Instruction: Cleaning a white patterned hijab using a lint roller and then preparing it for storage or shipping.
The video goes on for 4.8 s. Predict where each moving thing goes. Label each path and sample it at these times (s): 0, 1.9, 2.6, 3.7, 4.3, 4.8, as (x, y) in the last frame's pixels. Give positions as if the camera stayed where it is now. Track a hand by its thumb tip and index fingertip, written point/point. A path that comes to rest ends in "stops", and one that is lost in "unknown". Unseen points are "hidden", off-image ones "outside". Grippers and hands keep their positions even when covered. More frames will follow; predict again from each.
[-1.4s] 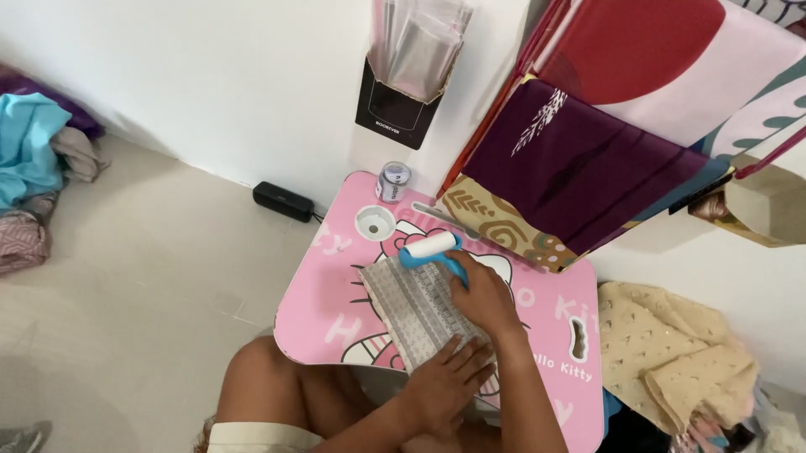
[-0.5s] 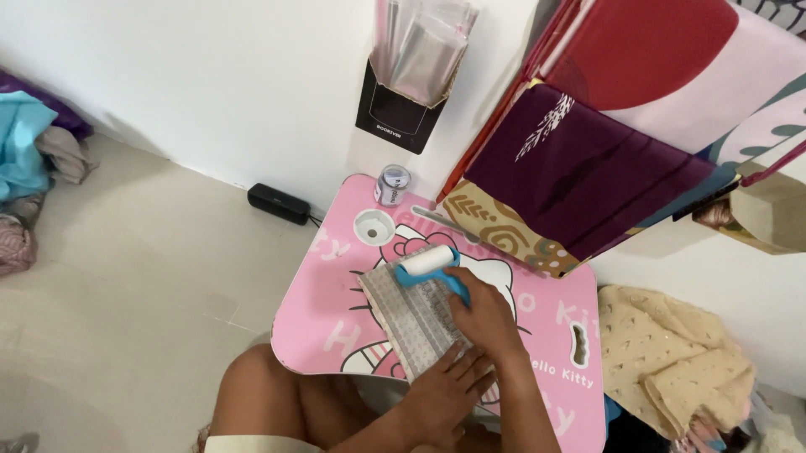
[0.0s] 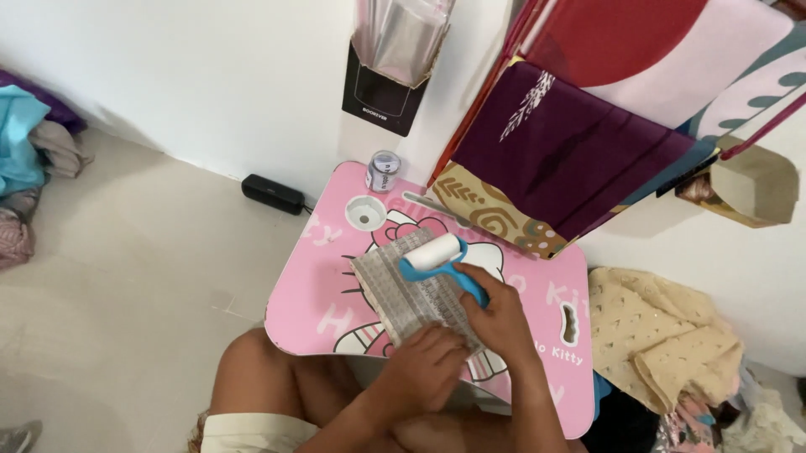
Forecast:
blue lint roller: (437, 262) (752, 197) (751, 207) stops
folded white-grey patterned hijab: (416, 296) (429, 297) (429, 313) (460, 297) (442, 286) (442, 289)
left hand: (461, 365)/(470, 347) (417, 369)/(423, 332) (438, 368)/(452, 363) (419, 304)/(421, 269) (460, 400)/(449, 349) unknown
right hand: (467, 293)/(453, 264) (732, 239)/(757, 217) (450, 387)/(459, 354) (500, 308)/(514, 290) (473, 324)/(481, 300) (658, 328)/(678, 324)

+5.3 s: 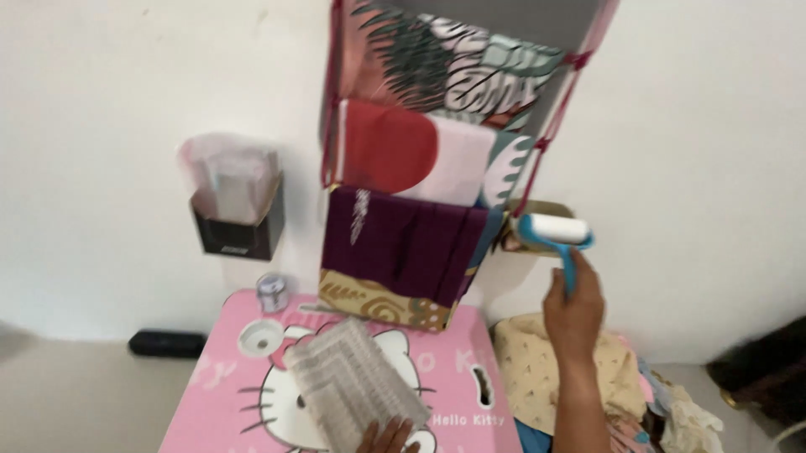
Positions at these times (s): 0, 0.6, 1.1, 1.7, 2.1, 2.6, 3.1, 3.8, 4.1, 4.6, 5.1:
blue lint roller: (559, 238) (344, 409) (296, 351) (319, 373) (341, 378) (337, 350) (383, 406) (346, 359) (334, 416) (290, 360) (324, 412)
folded white-grey patterned hijab: (356, 388) (347, 375) (335, 400) (343, 397) (357, 404) (350, 398) (347, 391) (348, 395) (342, 378) (329, 413) (350, 374)
left hand: outside/(418, 437) outside outside/(413, 430) outside/(411, 444) outside/(420, 445) outside/(415, 448) outside/(413, 446) outside/(413, 448) outside outside outside
right hand: (560, 271)/(575, 249) (370, 442)/(363, 410) (321, 368)/(312, 344) (344, 392)/(337, 368) (367, 396)/(364, 374) (359, 366)/(355, 346) (411, 430)/(408, 403) (370, 378)/(364, 356) (360, 439)/(355, 412) (315, 380)/(310, 358) (350, 436)/(346, 408)

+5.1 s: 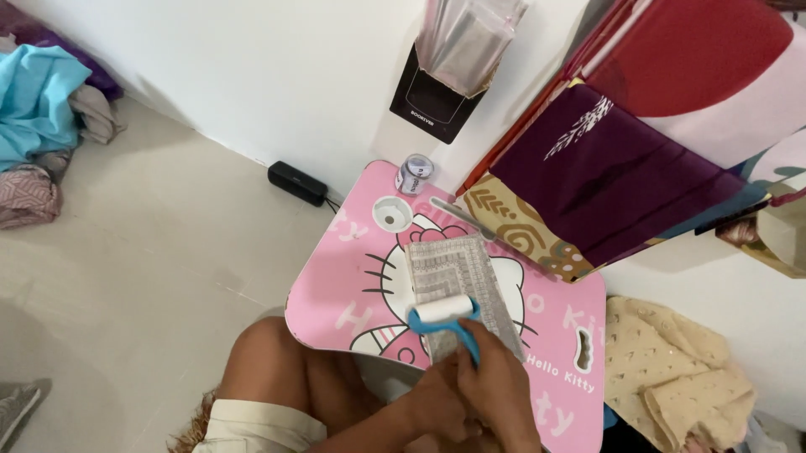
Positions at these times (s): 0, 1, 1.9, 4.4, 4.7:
blue lint roller: (446, 317) (458, 326) (506, 353) outside (775, 251)
folded white-grey patterned hijab: (462, 288) (462, 295) (458, 308) hidden (468, 304)
left hand: (479, 417)/(486, 403) (416, 289)/(421, 265) (421, 298)/(420, 265) unknown
right hand: (463, 349)/(461, 321) (475, 367)/(472, 331) (533, 389)/(526, 360) outside (769, 293)/outside

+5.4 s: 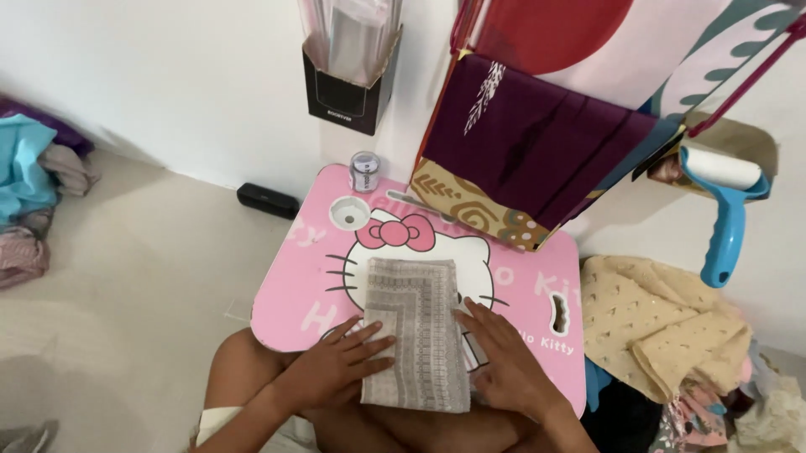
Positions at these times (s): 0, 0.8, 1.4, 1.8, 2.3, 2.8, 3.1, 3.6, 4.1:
folded white-grey patterned hijab: (414, 333) (412, 322) (410, 311) (409, 309) (411, 309) (410, 306) (411, 307) (408, 308) (403, 301)
left hand: (359, 378)/(393, 361) (357, 341)/(383, 329) (377, 307)/(364, 271) (376, 305)/(359, 272) (376, 301)/(361, 274) (386, 321)/(367, 286) (389, 322)/(368, 287) (372, 320)/(356, 290) (396, 309)/(402, 279)
right hand: (488, 372)/(460, 316) (440, 369)/(438, 342) (447, 328)/(469, 351) (448, 322)/(451, 339) (447, 321)/(454, 318) (428, 324)/(461, 311) (421, 328)/(461, 310) (428, 328)/(463, 309) (402, 306)/(409, 280)

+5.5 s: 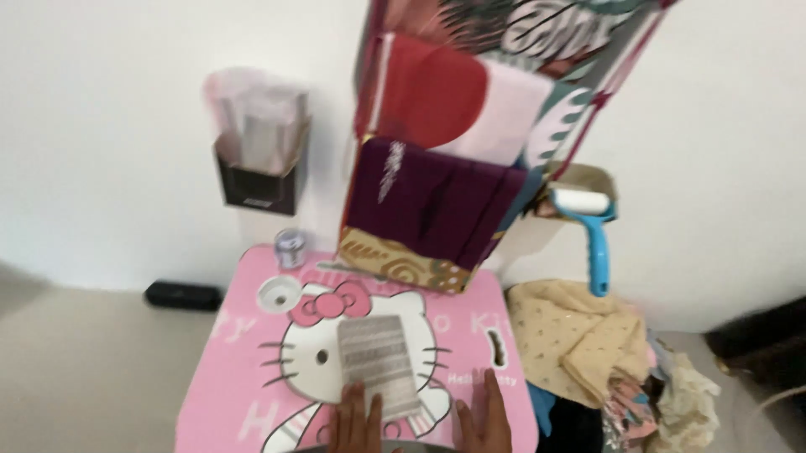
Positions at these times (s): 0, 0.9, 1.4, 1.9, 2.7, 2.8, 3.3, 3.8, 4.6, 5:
blue lint roller: (584, 211) (614, 205) (408, 361) (380, 326) (370, 338) (389, 354) (379, 323) (361, 346) (378, 320) (368, 361)
right hand: (463, 400)/(491, 371) (609, 247)/(624, 224) (429, 394)/(427, 365) (394, 355)/(393, 331) (385, 365)/(384, 342) (405, 381)/(403, 358) (394, 350)/(392, 328) (375, 377)/(375, 350) (393, 350)/(392, 328) (381, 392)/(381, 366)

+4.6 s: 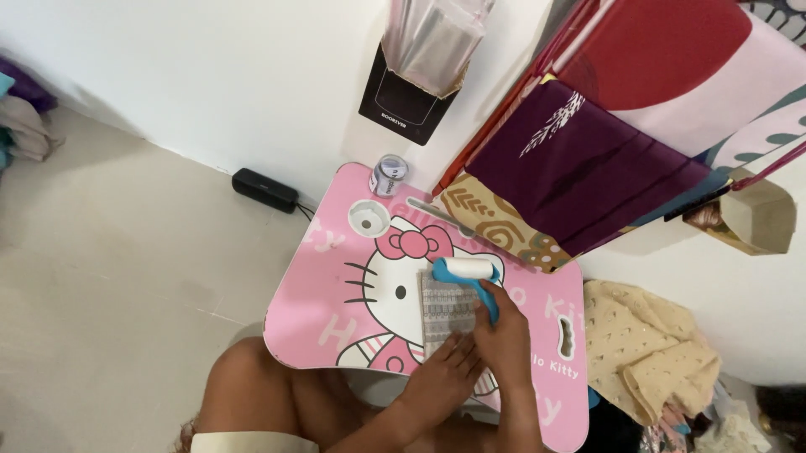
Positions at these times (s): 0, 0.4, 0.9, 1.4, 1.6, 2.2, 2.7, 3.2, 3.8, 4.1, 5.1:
blue lint roller: (469, 274) (450, 311) (449, 323) (470, 307) (472, 310) (552, 342) (571, 347) (436, 314) (403, 279) (401, 275) (418, 302)
folded white-grey patterned hijab: (450, 311) (443, 325) (448, 299) (447, 319) (449, 323) (426, 307) (426, 316) (402, 302) (405, 312) (404, 308) (401, 306)
left hand: (468, 369)/(485, 357) (473, 382)/(478, 351) (474, 378)/(483, 357) (472, 372)/(486, 354) (470, 392)/(487, 356) (468, 348)/(450, 309) (450, 382)/(453, 324) (495, 378)/(479, 319) (493, 401)/(473, 323) stops
right hand: (482, 309)/(483, 286) (461, 346)/(463, 320) (465, 356)/(465, 331) (487, 343)/(487, 317) (488, 342)/(489, 317) (557, 383)/(565, 365) (579, 392)/(586, 369) (468, 336)/(450, 311) (438, 299)/(418, 276) (439, 302)/(420, 275) (452, 322)/(435, 298)

